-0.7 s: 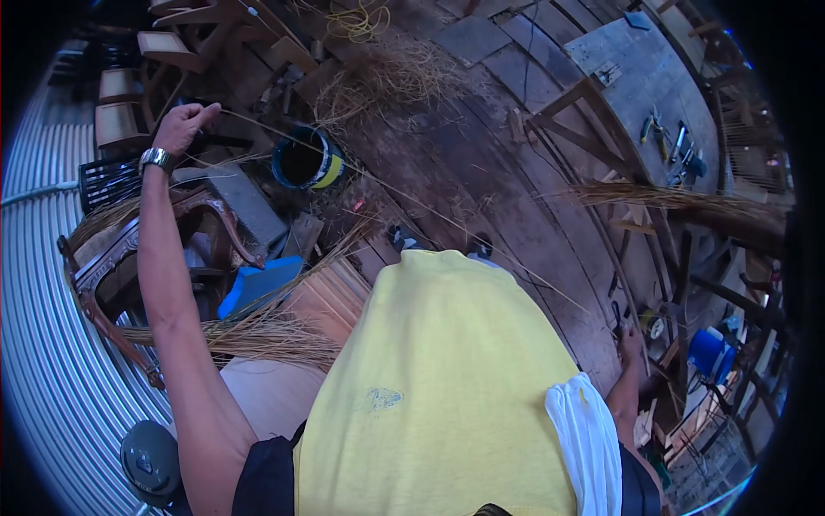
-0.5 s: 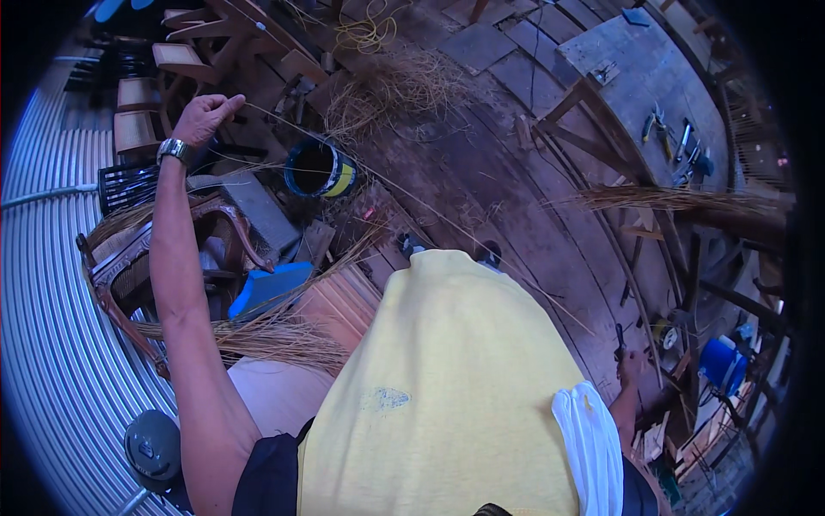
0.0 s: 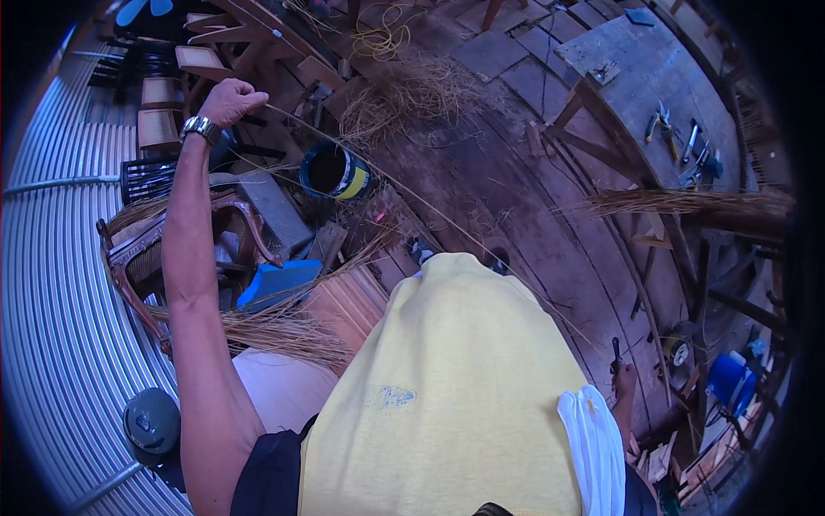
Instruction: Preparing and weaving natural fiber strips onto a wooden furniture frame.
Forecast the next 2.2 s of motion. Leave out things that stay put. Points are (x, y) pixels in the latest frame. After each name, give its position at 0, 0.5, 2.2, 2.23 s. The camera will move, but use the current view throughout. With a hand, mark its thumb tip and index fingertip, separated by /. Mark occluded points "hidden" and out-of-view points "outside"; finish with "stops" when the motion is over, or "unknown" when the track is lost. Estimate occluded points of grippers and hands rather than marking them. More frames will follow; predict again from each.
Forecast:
small dark knife: (616, 352) (608, 358) (532, 389) (528, 389)
right hand: (622, 360)/(619, 370) (613, 364)/(609, 374) (538, 393)/(528, 399) (532, 394)/(521, 399)

